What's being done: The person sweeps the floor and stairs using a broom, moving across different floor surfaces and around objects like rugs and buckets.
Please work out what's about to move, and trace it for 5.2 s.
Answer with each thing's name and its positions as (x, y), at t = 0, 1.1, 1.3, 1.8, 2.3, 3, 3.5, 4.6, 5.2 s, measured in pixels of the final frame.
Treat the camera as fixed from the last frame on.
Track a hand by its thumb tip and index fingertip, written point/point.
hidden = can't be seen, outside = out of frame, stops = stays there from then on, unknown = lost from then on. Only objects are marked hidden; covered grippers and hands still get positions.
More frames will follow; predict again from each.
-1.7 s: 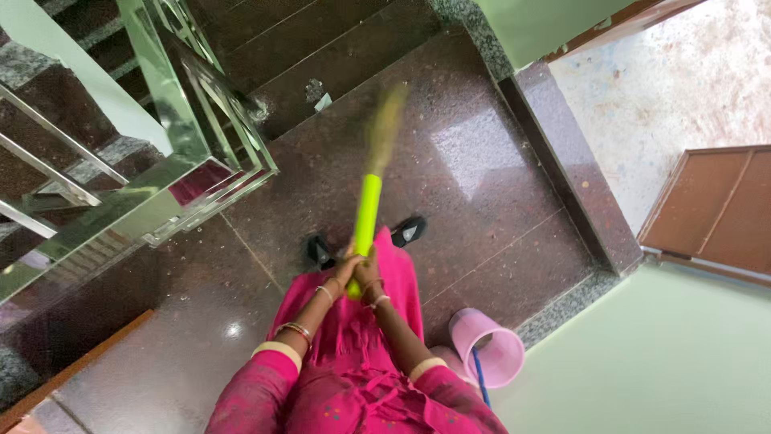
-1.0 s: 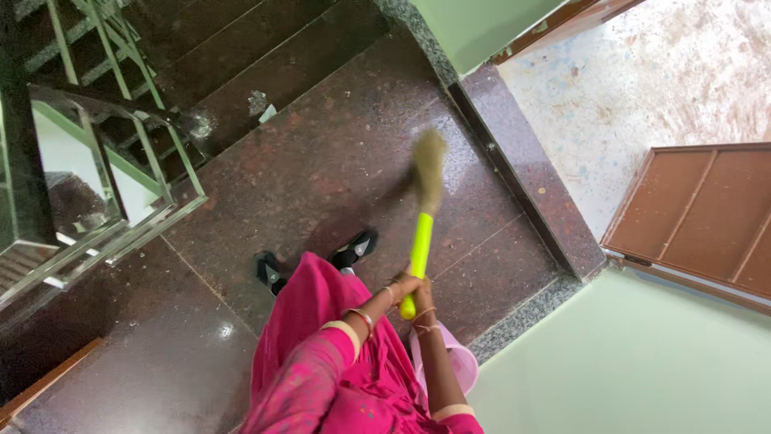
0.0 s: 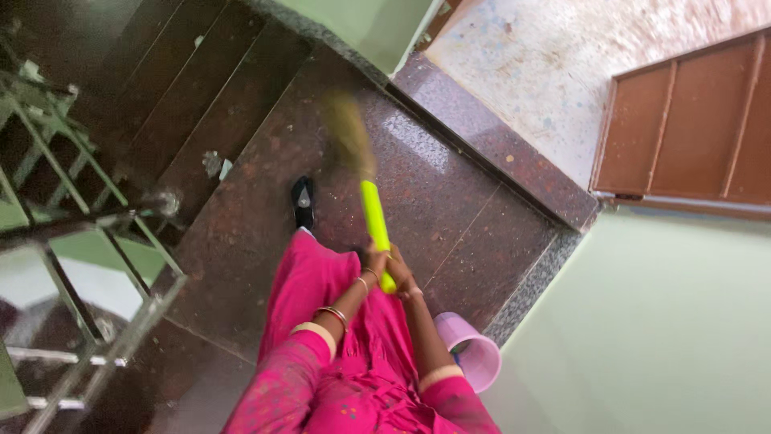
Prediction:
grass broom with neon yellow handle: (370, 197) (295, 99) (329, 132) (368, 165) (498, 265) (522, 267) (540, 235) (463, 233) (411, 235)
left hand: (391, 244)/(385, 233) (303, 172)/(294, 154) (325, 177)/(320, 165) (380, 214)/(375, 201) (468, 294)/(468, 277) (486, 271)/(488, 257) (507, 216)/(509, 215) (441, 181)/(434, 185) (395, 197)/(395, 205)
right hand: (377, 251)/(377, 238) (290, 173)/(305, 154) (312, 182)/(325, 168) (366, 211)/(367, 198) (466, 285)/(470, 281) (493, 268)/(492, 264) (502, 210)/(509, 220) (447, 173)/(441, 192) (406, 189)/(402, 199)

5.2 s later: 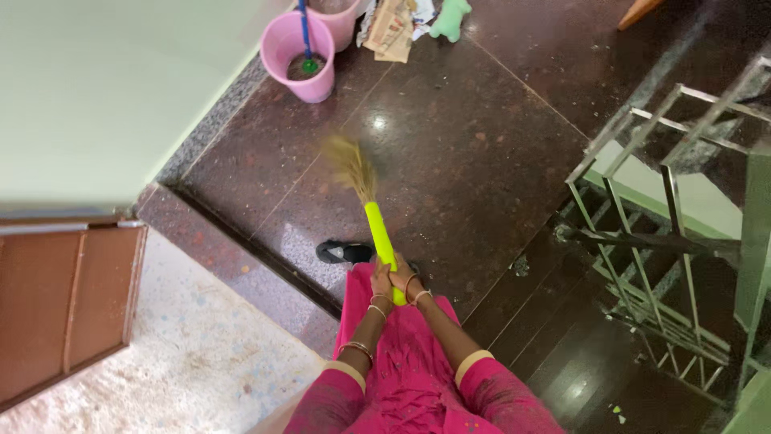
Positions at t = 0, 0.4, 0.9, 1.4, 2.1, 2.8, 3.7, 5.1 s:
grass broom with neon yellow handle: (375, 218) (352, 254) (425, 213) (345, 225) (360, 121) (404, 173) (400, 229) (422, 89)
left hand: (390, 258)/(388, 248) (386, 278)/(376, 271) (437, 254)/(434, 239) (375, 248)/(370, 241) (368, 169)/(367, 156) (386, 240)/(388, 219) (360, 235)/(360, 239) (386, 118)/(392, 120)
right hand: (381, 266)/(382, 255) (380, 291)/(372, 278) (424, 256)/(423, 243) (368, 256)/(363, 243) (362, 176)/(372, 162) (373, 232)/(393, 222) (353, 226)/(366, 228) (387, 103)/(403, 105)

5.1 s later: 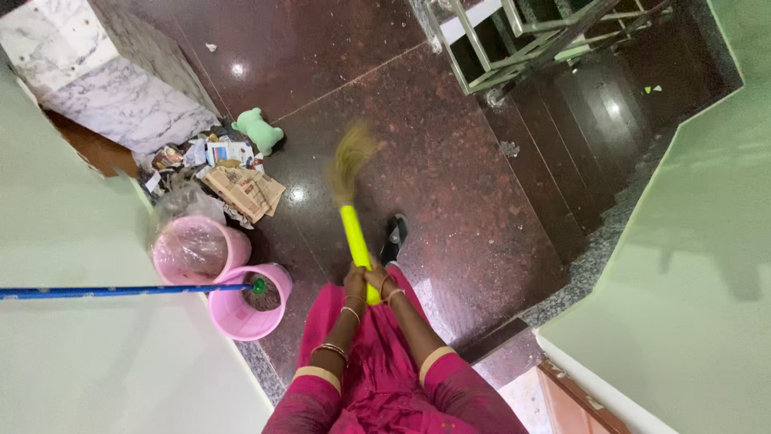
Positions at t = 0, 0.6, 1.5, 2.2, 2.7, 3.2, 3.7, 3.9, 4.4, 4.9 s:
grass broom with neon yellow handle: (349, 218) (468, 211) (371, 144) (373, 144) (411, 132) (330, 119) (341, 64) (328, 64) (309, 77) (334, 126)
left hand: (363, 263)/(366, 255) (458, 253)/(455, 239) (425, 215)/(403, 200) (405, 192)/(396, 184) (435, 207)/(429, 191) (353, 166)/(345, 163) (363, 131)/(352, 122) (350, 112)/(345, 108) (370, 136)/(348, 129) (375, 161)/(364, 156)
right hand: (354, 262)/(358, 242) (445, 255)/(450, 241) (418, 220)/(412, 204) (398, 196)/(392, 182) (424, 207)/(424, 187) (345, 174)/(345, 157) (361, 137)/(367, 119) (340, 111)/(342, 96) (363, 142)/(360, 119) (377, 173)/(373, 154)

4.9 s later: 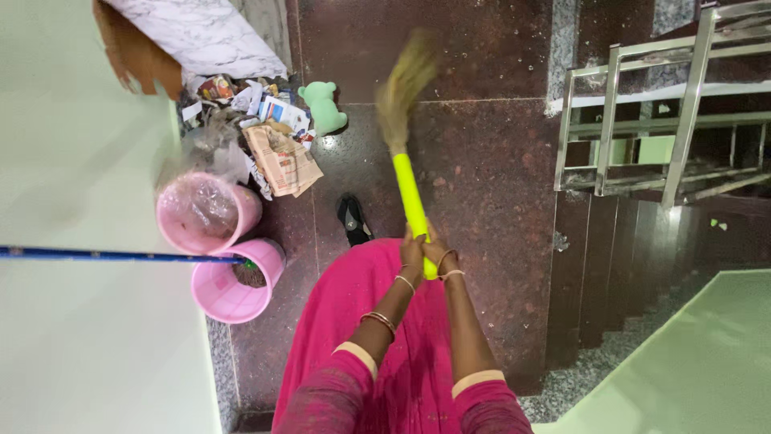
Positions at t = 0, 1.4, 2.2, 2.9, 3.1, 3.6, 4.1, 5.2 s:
grass broom with neon yellow handle: (402, 168) (357, 270) (295, 414) outside outside outside outside outside
left hand: (425, 231)/(416, 215) (390, 323)/(378, 305) (331, 433)/(336, 421) outside outside outside outside (302, 433)/(304, 421)
right hand: (421, 240)/(426, 215) (389, 331)/(384, 303) outside outside outside outside outside outside

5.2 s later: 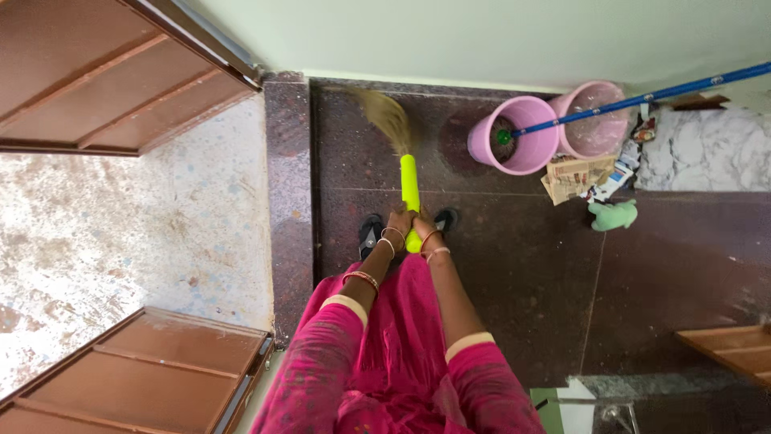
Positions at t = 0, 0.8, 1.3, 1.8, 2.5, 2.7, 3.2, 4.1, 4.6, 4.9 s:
grass broom with neon yellow handle: (408, 169) (453, 170) (457, 201) (427, 209) (433, 239) (466, 256) (471, 279) (485, 312) (534, 323) (466, 330)
left hand: (419, 210)/(414, 205) (435, 230)/(431, 214) (439, 243)/(434, 228) (405, 259)/(399, 241) (417, 285)/(415, 268) (451, 303)/(450, 293) (450, 349)/(444, 323) (475, 369)/(468, 346) (495, 379)/(496, 354) (476, 382)/(464, 363)
right hand: (409, 213)/(403, 200) (432, 231)/(446, 214) (440, 238)/(442, 229) (401, 257)/(407, 242) (405, 282)/(418, 267) (438, 300)/(449, 285) (439, 347)/(460, 328) (468, 367)/(480, 344) (483, 373)/(505, 360) (464, 390)/(468, 362)

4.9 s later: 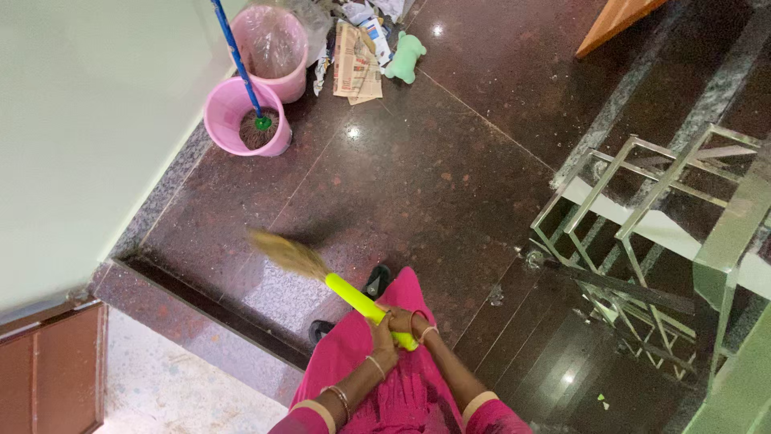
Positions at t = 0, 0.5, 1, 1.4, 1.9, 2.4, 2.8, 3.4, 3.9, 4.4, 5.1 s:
grass broom with neon yellow handle: (339, 286) (413, 195) (403, 219) (425, 206) (390, 207) (396, 148) (410, 213) (422, 126) (482, 179) (468, 90) (518, 110)
left hand: (389, 309)/(378, 304) (428, 242)/(427, 233) (421, 265)/(417, 252) (427, 285)/(416, 257) (367, 236)/(369, 239) (380, 212)/(381, 200) (386, 235)/(382, 239) (409, 198)/(406, 172) (449, 198)/(446, 183) (455, 163)/(447, 144) (487, 137)/(489, 139)
right hand: (382, 327)/(372, 302) (422, 252)/(425, 227) (412, 270)/(416, 254) (415, 292)/(433, 267) (360, 236)/(366, 229) (367, 221)/(381, 206) (377, 224)/(377, 222) (401, 199)/(416, 184) (445, 190)/(441, 188) (447, 166)/(455, 153) (475, 141)/(486, 141)

